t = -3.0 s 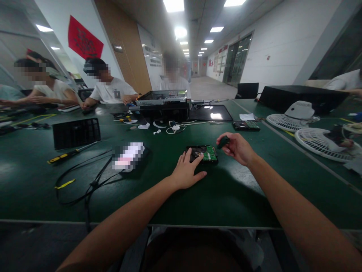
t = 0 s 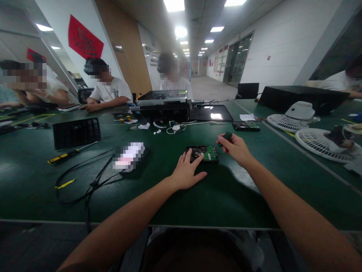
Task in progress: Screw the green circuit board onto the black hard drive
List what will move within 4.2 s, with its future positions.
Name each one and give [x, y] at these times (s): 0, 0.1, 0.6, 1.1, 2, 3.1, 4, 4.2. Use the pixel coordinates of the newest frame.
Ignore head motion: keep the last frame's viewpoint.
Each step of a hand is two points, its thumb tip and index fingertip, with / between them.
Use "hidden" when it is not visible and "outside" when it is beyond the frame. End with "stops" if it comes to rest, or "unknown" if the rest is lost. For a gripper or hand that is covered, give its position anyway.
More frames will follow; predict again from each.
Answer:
right hand: [218, 137]/[218, 137] [218, 137]/[218, 137] [217, 140]/[218, 138] [215, 143]/[218, 131] [213, 143]/[223, 128] [217, 140]/[225, 130] stops

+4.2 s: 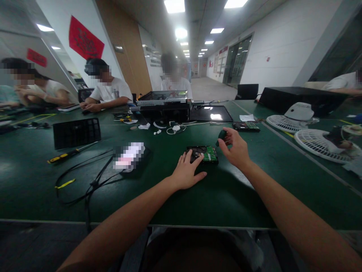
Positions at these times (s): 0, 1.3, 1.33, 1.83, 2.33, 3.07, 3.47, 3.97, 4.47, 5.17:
green-handled screwdriver: [221, 136] [221, 137] [221, 137] [253, 128] [275, 146] [266, 139] [245, 133] [216, 151] stops
left hand: [207, 173]/[203, 155] [207, 173]/[203, 155] [207, 173]/[203, 155] [205, 170]/[195, 149] [201, 165]/[189, 145] [202, 162]/[195, 143] [202, 161]/[196, 141] [199, 160]/[197, 145] [197, 160]/[197, 147] [196, 161]/[193, 146]
right hand: [219, 140]/[223, 128] [216, 142]/[226, 129] [216, 142]/[226, 129] [248, 129]/[252, 122] [267, 145]/[271, 144] [262, 141]/[264, 140] [243, 135]/[244, 134] [217, 153]/[214, 151] [218, 154]/[213, 154] [218, 154]/[211, 153]

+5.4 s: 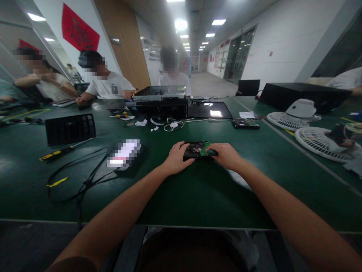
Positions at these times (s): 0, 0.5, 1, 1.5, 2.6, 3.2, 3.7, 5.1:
green-handled screwdriver: [212, 153] [214, 152] [224, 138] [222, 139] [219, 135] stops
right hand: [214, 154]/[207, 153] [214, 153]/[209, 153] [217, 139]/[218, 137] [224, 129]/[223, 131] [214, 140]/[220, 127] [215, 139]/[223, 127] [215, 139]/[223, 128] [213, 141]/[219, 129]

